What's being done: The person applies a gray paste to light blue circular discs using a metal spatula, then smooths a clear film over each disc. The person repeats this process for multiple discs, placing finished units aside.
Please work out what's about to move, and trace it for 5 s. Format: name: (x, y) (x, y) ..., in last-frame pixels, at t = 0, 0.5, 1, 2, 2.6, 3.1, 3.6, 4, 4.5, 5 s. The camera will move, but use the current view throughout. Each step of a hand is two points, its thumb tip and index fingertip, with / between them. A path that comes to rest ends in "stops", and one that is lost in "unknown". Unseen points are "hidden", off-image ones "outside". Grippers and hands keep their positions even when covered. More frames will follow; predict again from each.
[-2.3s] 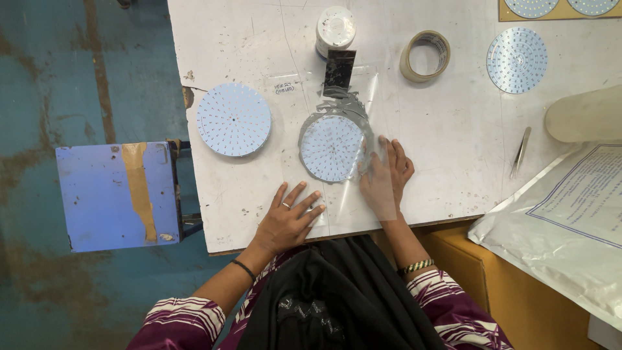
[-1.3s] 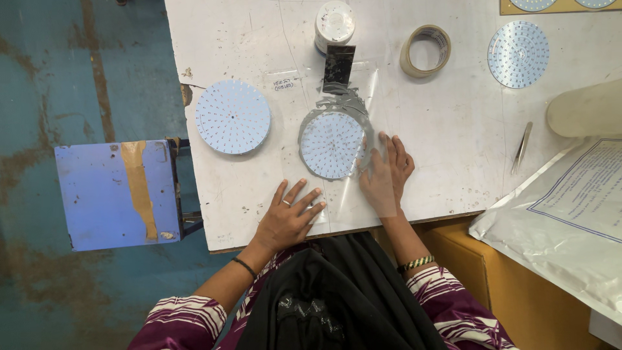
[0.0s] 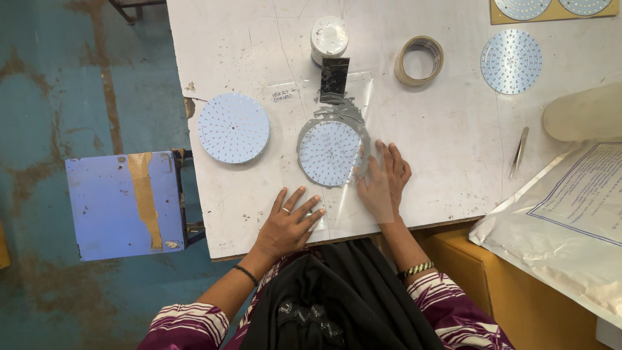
left hand: (313, 225)/(322, 210) (315, 225)/(323, 210) (314, 226)/(323, 211) (313, 225)/(323, 210) (315, 229)/(323, 211) (314, 229)/(323, 211) (323, 224)/(332, 204) (327, 223)/(333, 205) stops
right hand: (360, 172)/(368, 160) (360, 170)/(369, 160) (359, 171)/(369, 159) (367, 176)/(369, 158) (364, 172)/(370, 158) (369, 169)/(374, 154) (368, 173)/(375, 151) (363, 174)/(374, 149) (381, 175)/(386, 152) (413, 126)/(417, 111)

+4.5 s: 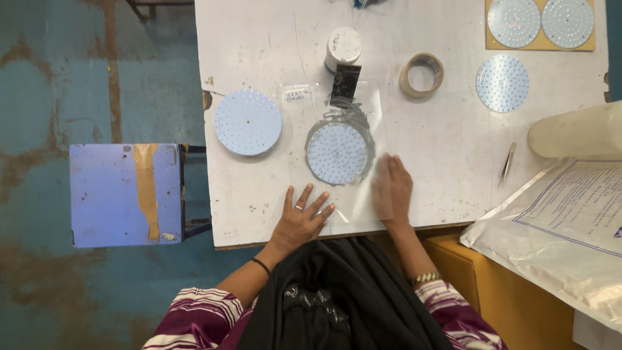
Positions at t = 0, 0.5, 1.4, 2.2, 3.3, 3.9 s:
dark metal spatula: (344, 86) (344, 86) (368, 92) (353, 108) (342, 177) (331, 165)
left hand: (325, 222)/(332, 205) (326, 219)/(334, 204) (334, 218)/(343, 202) (338, 217)/(345, 201) (333, 214)/(342, 199) (332, 215)/(341, 200)
right hand: (376, 180)/(382, 158) (408, 135)/(410, 123) (376, 97)/(374, 96) (367, 114)/(367, 115) (358, 176)/(345, 172) (345, 166)/(336, 164)

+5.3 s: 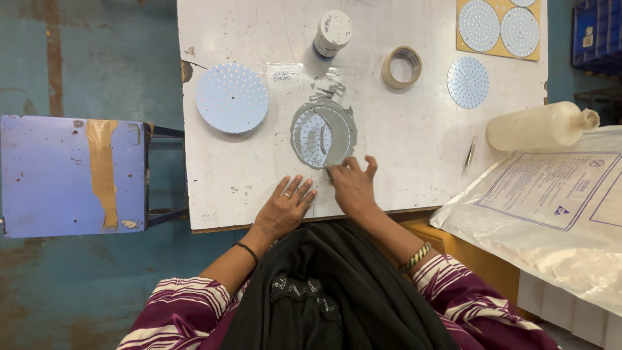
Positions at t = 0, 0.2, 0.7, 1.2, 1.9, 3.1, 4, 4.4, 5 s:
dark metal spatula: (331, 171) (334, 155) (330, 146) (329, 164) (317, 109) (341, 129) (342, 160) (320, 118) (331, 162)
right hand: (341, 178)/(332, 171) (347, 158)/(332, 154) (342, 148)/(329, 147) (348, 170)/(336, 166) (340, 108)/(318, 111) (363, 132)/(346, 133) (361, 157)/(343, 157) (338, 125)/(318, 120) (346, 161)/(329, 163)

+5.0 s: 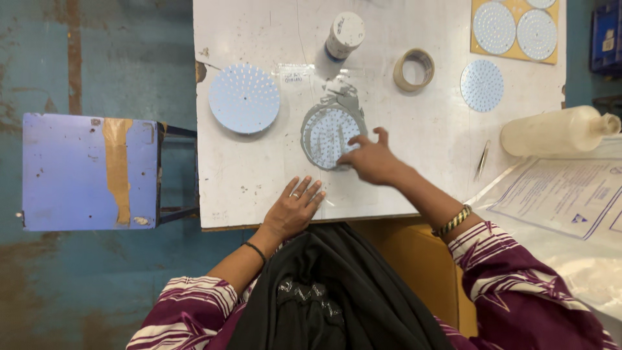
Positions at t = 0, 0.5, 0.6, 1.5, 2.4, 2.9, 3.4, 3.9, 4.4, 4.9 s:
dark metal spatula: (343, 163) (342, 78) (341, 78) (343, 73) stops
clear plastic stencil film: (331, 135) (331, 135) (331, 135) (331, 135) (347, 131) (362, 121) (357, 129) (341, 120) (342, 113) (349, 124)
light blue circular disc: (332, 138) (332, 138) (332, 138) (332, 138) (332, 138) (397, 137) (421, 143) stops
light blue circular disc: (244, 98) (244, 98) (244, 98) (244, 98) (244, 98) (244, 98) (244, 98) (242, 106) (254, 170) (327, 183)
left hand: (314, 205)/(322, 192) (312, 207)/(319, 194) (312, 207)/(318, 193) (314, 204)/(320, 193) (336, 187)/(342, 172) (340, 171)/(347, 159) (341, 182)/(348, 167) (341, 178)/(344, 165) (344, 171)/(350, 155) (345, 172)/(349, 160)
right hand: (358, 163)/(341, 164) (346, 82)/(346, 48) (346, 81)/(348, 40) (354, 72)/(362, 32) (256, 194)/(264, 162) (328, 150)/(347, 130) (287, 189)/(284, 165) (239, 153)/(230, 118) (280, 197)/(262, 176) (314, 215)/(318, 195)

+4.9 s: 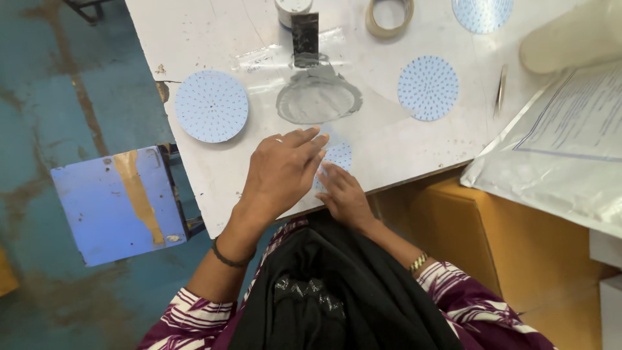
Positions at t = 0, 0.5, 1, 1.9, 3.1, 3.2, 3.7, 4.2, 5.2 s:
clear plastic stencil film: (317, 97) (322, 100) (325, 101) (319, 115) stops
light blue circular disc: (324, 161) (320, 158) (339, 134) (326, 118) (324, 118) (323, 117) (323, 117) stops
left hand: (322, 153)/(326, 138) (322, 158)/(327, 143) (322, 161)/(326, 148) (307, 192)/(310, 174) (308, 196)/(315, 173) stops
right hand: (323, 195)/(321, 174) (333, 168)/(328, 136) (348, 153)/(361, 125) (356, 141)/(360, 108) (355, 133)/(365, 102) (354, 132)/(362, 102) (356, 129)/(360, 104) (351, 128)/(355, 112) (350, 129)/(351, 108)

